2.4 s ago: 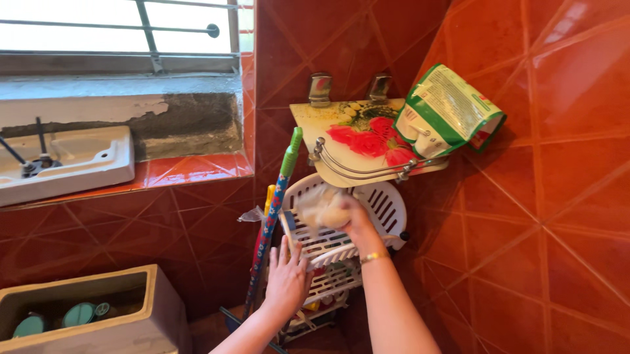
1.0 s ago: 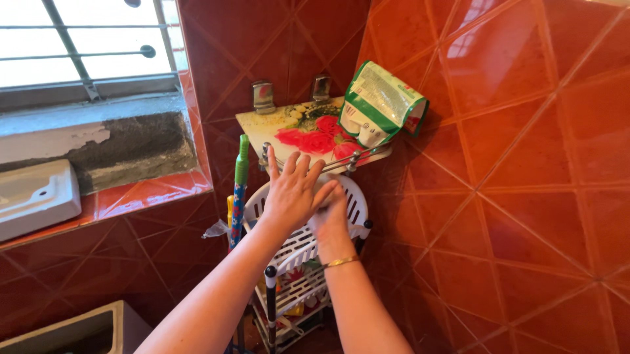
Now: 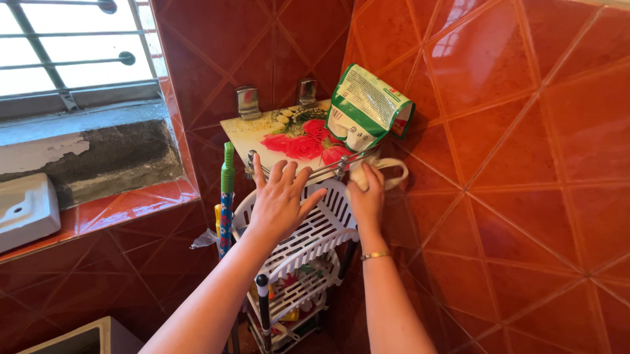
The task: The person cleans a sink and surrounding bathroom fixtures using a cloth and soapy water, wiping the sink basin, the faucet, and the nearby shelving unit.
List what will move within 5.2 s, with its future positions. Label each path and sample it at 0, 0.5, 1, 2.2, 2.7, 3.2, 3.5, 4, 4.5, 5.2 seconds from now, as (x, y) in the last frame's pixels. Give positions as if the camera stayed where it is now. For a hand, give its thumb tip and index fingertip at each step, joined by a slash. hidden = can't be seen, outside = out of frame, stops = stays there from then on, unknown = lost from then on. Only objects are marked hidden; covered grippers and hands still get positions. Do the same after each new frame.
cream cleaning cloth: (362, 174) (362, 174) (356, 188) (327, 207) (297, 263) (293, 295) (303, 312) (299, 348) outside outside
left hand: (324, 191)/(306, 167) (323, 191)/(308, 168) (302, 188)/(312, 164) (313, 194)/(305, 166) (278, 240)/(276, 218) (284, 275)/(284, 256) (292, 283)/(289, 271) (299, 334)/(282, 316) outside/(277, 343) outside
right hand: (356, 179)/(367, 164) (356, 181)/(362, 161) (378, 182)/(368, 166) (342, 190)/(326, 181) (311, 247)/(294, 234) (310, 275)/(290, 264) (317, 297)/(296, 288) (309, 334)/(290, 330) outside/(282, 352) outside

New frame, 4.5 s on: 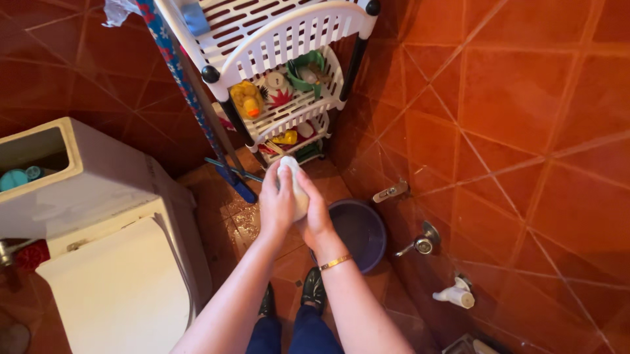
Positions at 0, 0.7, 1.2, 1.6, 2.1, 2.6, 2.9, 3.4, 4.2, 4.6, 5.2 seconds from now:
cream cleaning cloth: (294, 189) (331, 230) (337, 229) (327, 238) (338, 219) (312, 260) (309, 260) (303, 267) (337, 225) (336, 279) (331, 287)
purple plastic bucket: (350, 236) (350, 236) (350, 236) (350, 236) (339, 238) (341, 242) (341, 243) (331, 244) (322, 252) (319, 253) (317, 256)
left hand: (286, 169)/(280, 161) (326, 223)/(324, 213) (331, 225)/(331, 219) (319, 240)/(317, 231) (312, 256)/(311, 235) (311, 252)/(308, 251) (311, 256)/(305, 261) (299, 261)/(295, 265) (292, 261)/(283, 265) (292, 263)/(274, 253) (294, 269)/(274, 257)
right hand: (302, 175)/(286, 167) (339, 219)/(333, 216) (341, 222)/(339, 221) (328, 235)/(330, 236) (348, 213)/(345, 213) (306, 268)/(312, 262) (306, 274)/(314, 259) (305, 270)/(306, 262) (336, 233)/(331, 226) (330, 289)/(334, 284) (328, 292)/(328, 289)

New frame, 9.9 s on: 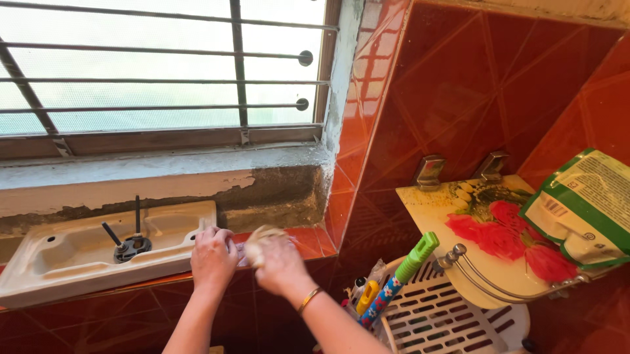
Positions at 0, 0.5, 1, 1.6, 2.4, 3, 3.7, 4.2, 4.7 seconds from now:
cream cleaning cloth: (262, 244) (298, 211) (281, 174) (247, 232) (276, 247) (312, 248) (317, 271) (293, 279) (287, 294)
left hand: (230, 241)/(231, 239) (236, 247)/(237, 242) (237, 248)/(238, 245) (232, 246)/(233, 242) (256, 255)/(258, 250) (278, 268)/(281, 264) (296, 275)/(293, 261) (278, 259)/(287, 258) (273, 267)/(287, 271)
right hand: (262, 267)/(261, 240) (298, 228)/(306, 208) (274, 184)/(289, 171) (246, 245)/(263, 225) (256, 259)/(259, 251) (301, 256)/(313, 244) (313, 252)/(308, 260) (302, 251)/(286, 256) (302, 267)/(286, 266)

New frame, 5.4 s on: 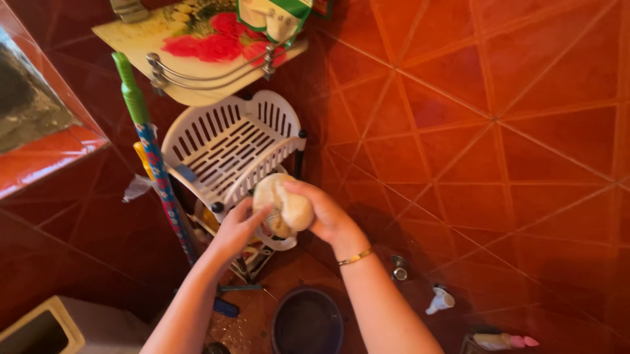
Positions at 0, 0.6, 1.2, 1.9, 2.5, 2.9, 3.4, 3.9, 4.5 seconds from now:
cream cleaning cloth: (282, 206) (304, 199) (239, 152) (228, 160) (219, 166) (264, 167) stops
left hand: (261, 200)/(262, 196) (273, 184)/(274, 177) (237, 171)/(225, 156) (240, 176)/(227, 170) (247, 177)/(236, 163) (263, 188)/(256, 174) (300, 225)/(293, 196) (347, 274)/(342, 243) (364, 256)/(375, 232)
right hand: (292, 184)/(275, 183) (320, 207)/(310, 189) (258, 162)/(237, 154) (250, 169)/(242, 163) (253, 172)/(248, 169) (268, 184)/(260, 176) (310, 231)/(302, 200) (360, 276)/(363, 245) (375, 251)/(377, 226)

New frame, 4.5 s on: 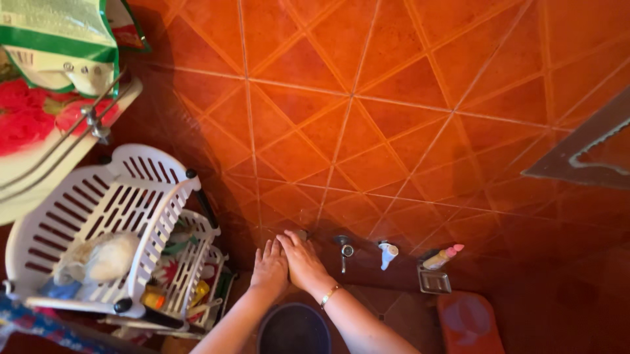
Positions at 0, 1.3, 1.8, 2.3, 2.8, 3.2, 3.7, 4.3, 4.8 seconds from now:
left hand: (285, 266)/(282, 239) (298, 307)/(278, 287) (293, 318)/(270, 298) (267, 322)/(248, 306) (267, 336)/(246, 314) (256, 334)/(241, 313) (260, 332)/(240, 307) (246, 301)/(229, 293) (242, 303)/(226, 301)
right hand: (292, 259)/(280, 235) (300, 289)/(284, 270) (298, 306)/(275, 288) (271, 318)/(251, 297) (266, 326)/(245, 304) (267, 319)/(248, 289) (270, 308)/(257, 280) (250, 293)/(241, 275) (241, 300)/(238, 283)

